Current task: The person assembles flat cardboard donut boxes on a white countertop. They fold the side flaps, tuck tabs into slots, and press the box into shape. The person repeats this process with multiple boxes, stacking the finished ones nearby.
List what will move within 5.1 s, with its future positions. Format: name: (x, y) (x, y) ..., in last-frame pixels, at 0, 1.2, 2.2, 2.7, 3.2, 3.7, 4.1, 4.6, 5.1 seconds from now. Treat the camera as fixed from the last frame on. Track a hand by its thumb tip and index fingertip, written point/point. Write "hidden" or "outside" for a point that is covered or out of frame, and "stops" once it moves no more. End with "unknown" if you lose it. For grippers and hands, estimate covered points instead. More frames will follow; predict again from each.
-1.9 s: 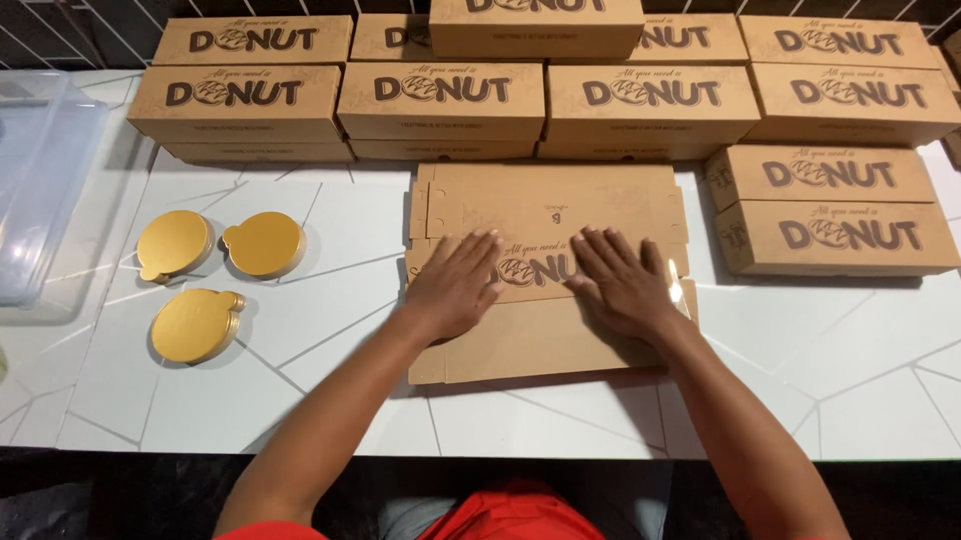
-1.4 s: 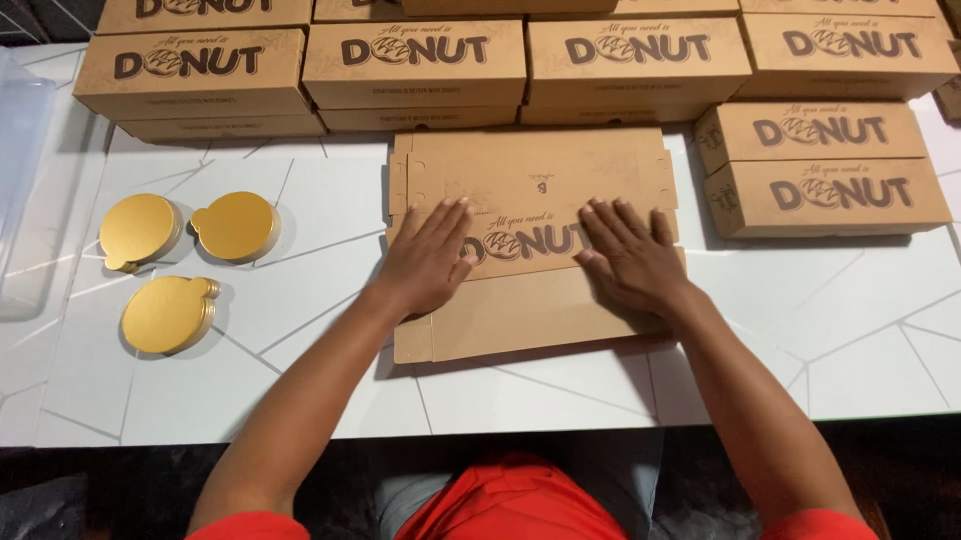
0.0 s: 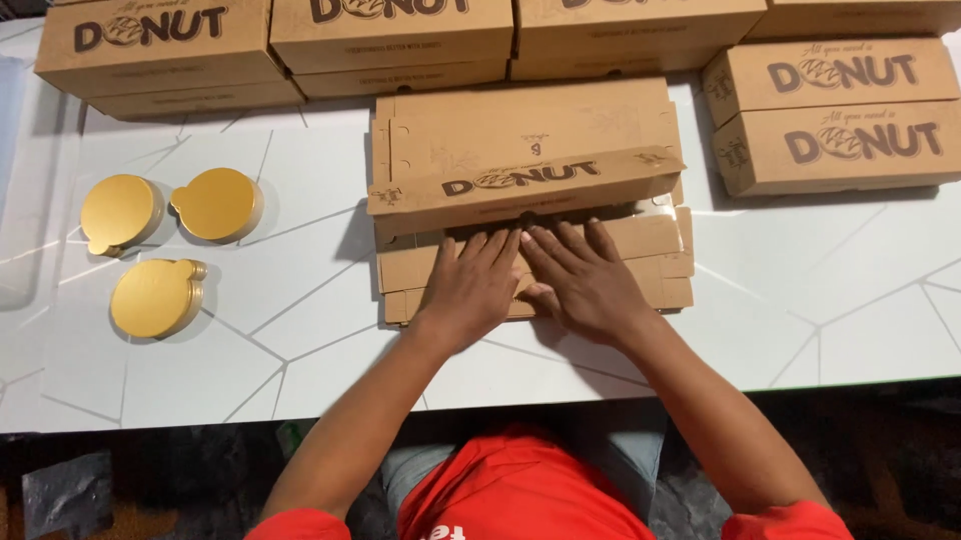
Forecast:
brown cardboard donut box: (526, 222) (525, 219) (523, 183) (529, 184) (522, 181) (524, 186) (517, 179) stops
left hand: (519, 269)/(519, 235) (479, 284)/(474, 241) (484, 182)/(475, 166) (521, 216)/(517, 169) (484, 200)/(459, 149) (485, 194)/(460, 142) (483, 193)/(455, 144) (496, 202)/(497, 157) (460, 202)/(448, 154)
right hand: (528, 289)/(523, 241) (596, 269)/(586, 227) (561, 182)/(564, 154) (563, 184)/(576, 142) (561, 203)/(578, 165) (627, 176)/(636, 180) (533, 204)/(546, 164) (546, 206)/(555, 160) (565, 211)/(582, 163)

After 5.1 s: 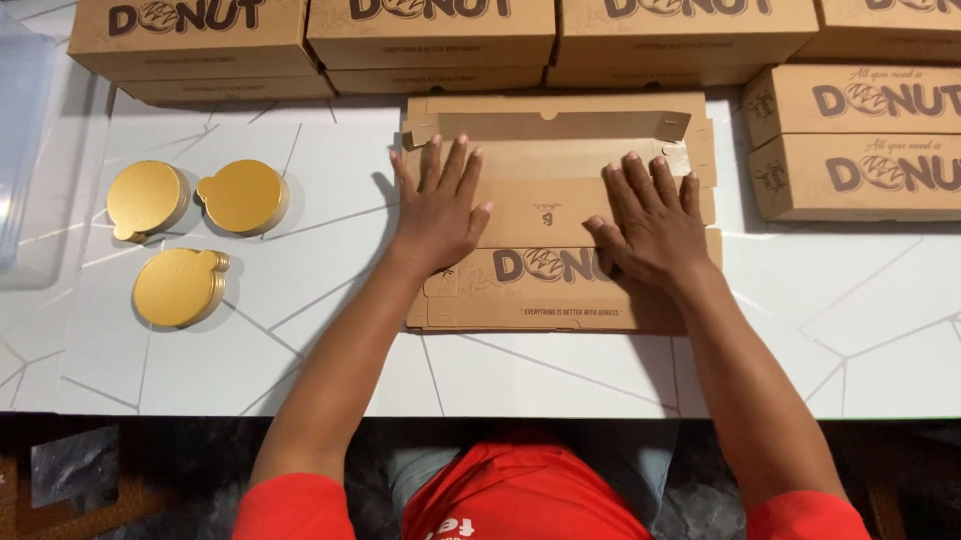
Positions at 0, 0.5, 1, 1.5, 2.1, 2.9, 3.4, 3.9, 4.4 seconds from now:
brown cardboard donut box: (550, 183) (550, 181) (551, 182) (549, 187) (545, 216) (538, 203) stops
left hand: (486, 205)/(476, 155) (492, 207)/(477, 155) (491, 208)/(478, 160) (480, 244)/(469, 192) (472, 324)/(465, 278) (428, 304)/(385, 272) (474, 310)/(456, 280) (463, 306)/(430, 290) (467, 304)/(403, 248)
right hand: (592, 221)/(612, 172) (612, 219)/(636, 170) (624, 220)/(648, 175) (648, 237)/(674, 171) (654, 312)/(657, 260) (666, 310)/(705, 289) (640, 308)/(643, 292) (640, 292)/(654, 303) (638, 303)/(697, 258)

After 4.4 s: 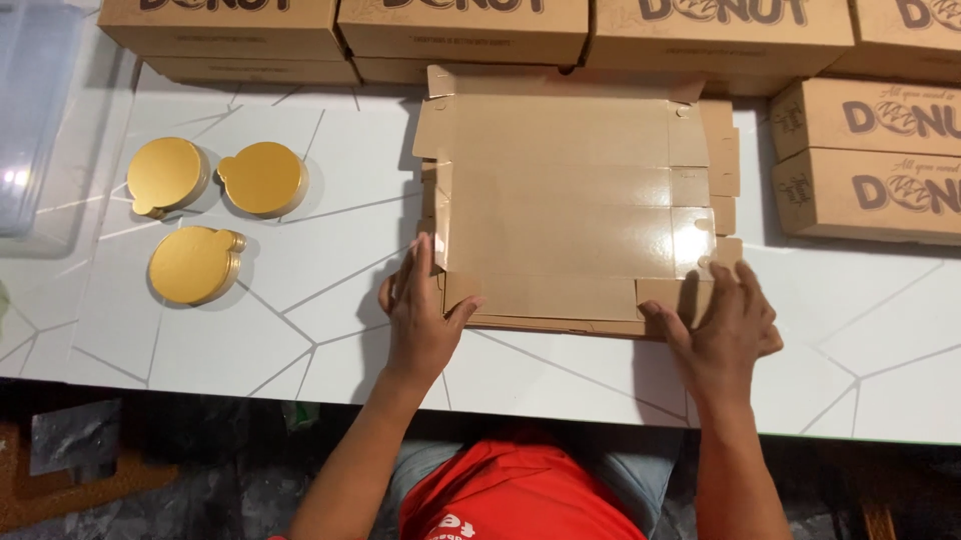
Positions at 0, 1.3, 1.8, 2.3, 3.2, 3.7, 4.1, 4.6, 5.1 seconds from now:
left hand: (482, 300)/(422, 239) (473, 282)/(474, 234) (474, 266)/(468, 248) (480, 255)/(470, 199) (495, 209)/(417, 128) (518, 181)/(487, 146) (536, 157)/(491, 120) (502, 119)/(495, 135) (530, 164)/(497, 118)
right hand: (654, 309)/(718, 267) (662, 306)/(653, 253) (666, 281)/(657, 246) (668, 282)/(646, 253) (654, 235)/(711, 173) (608, 227)/(645, 182) (637, 203)/(642, 191) (679, 171)/(723, 156) (674, 161)/(723, 134)

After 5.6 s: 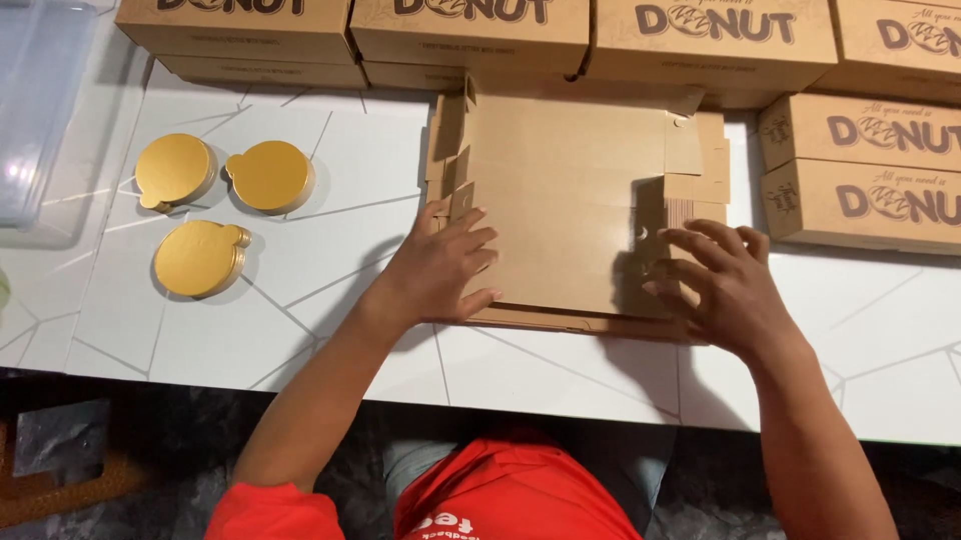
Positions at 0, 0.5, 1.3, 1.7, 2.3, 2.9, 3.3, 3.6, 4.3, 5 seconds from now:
brown cardboard donut box: (563, 198) (561, 193) (560, 176) stops
left hand: (497, 293)/(486, 262) (451, 286)/(445, 255) (414, 253)/(444, 212) (473, 263)/(459, 231) (465, 258)/(467, 218) (420, 251)/(411, 205) (424, 230)/(416, 210) (432, 228)/(422, 203) (435, 232)/(425, 210) (456, 234)/(439, 207)
right hand: (652, 282)/(652, 275) (682, 305)/(681, 276) (706, 262)/(689, 229) (653, 271)/(653, 238) (671, 274)/(650, 237) (508, 267)/(503, 266) (468, 264)/(460, 259) (471, 263)/(467, 254) (466, 256)/(456, 237) (478, 269)/(467, 246)

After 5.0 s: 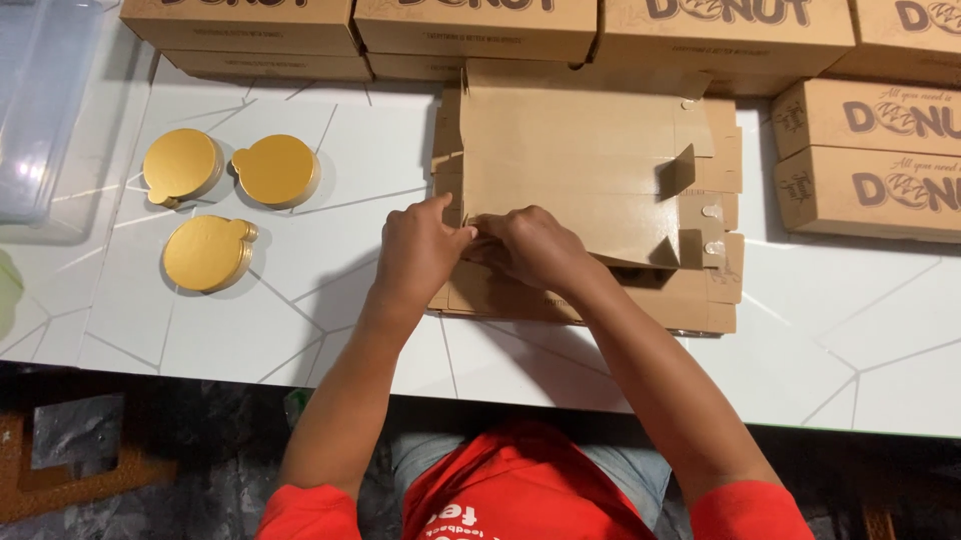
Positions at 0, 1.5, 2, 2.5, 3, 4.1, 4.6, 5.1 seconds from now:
brown cardboard donut box: (569, 168) (562, 166) (567, 165) (566, 167) (566, 168) (565, 167) (567, 171) (568, 195)
left hand: (466, 227)/(449, 200) (668, 233)/(681, 231) (659, 223)/(669, 236) (664, 226)/(674, 234) (665, 228)/(675, 237) (673, 225)/(670, 231) (524, 270)/(501, 219) (484, 287)/(487, 274)
right hand: (489, 263)/(478, 239) (695, 271)/(715, 248) (725, 250)/(743, 238) (729, 242)/(743, 224) (709, 235)/(723, 219) (690, 231)/(698, 237) (662, 268)/(684, 231) (674, 290)/(680, 268)

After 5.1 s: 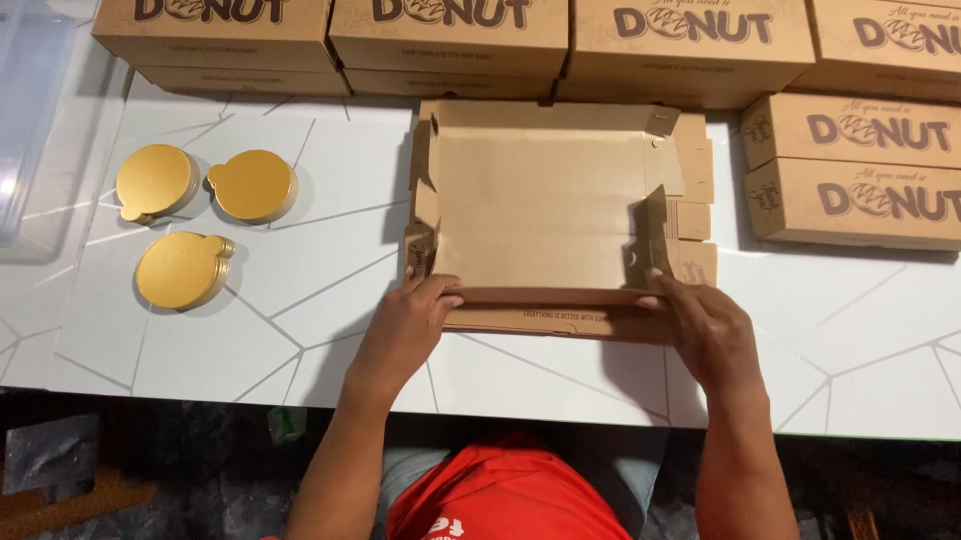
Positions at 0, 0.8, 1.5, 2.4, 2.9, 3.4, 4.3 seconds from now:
brown cardboard donut box: (542, 206) (540, 211) (548, 217) (545, 240) (546, 247) (547, 256) (546, 257)
left hand: (461, 298)/(464, 285) (430, 248)/(422, 213) (411, 215)/(412, 205) (396, 245)/(422, 230) (418, 249)/(412, 230) (424, 239)/(410, 228) (421, 234)/(402, 223)
right hand: (649, 298)/(653, 275) (509, 323)/(508, 283) (493, 315)/(505, 285) (456, 247)/(458, 264) (452, 248)/(452, 259) (456, 252)/(452, 259) (459, 258)/(453, 256)

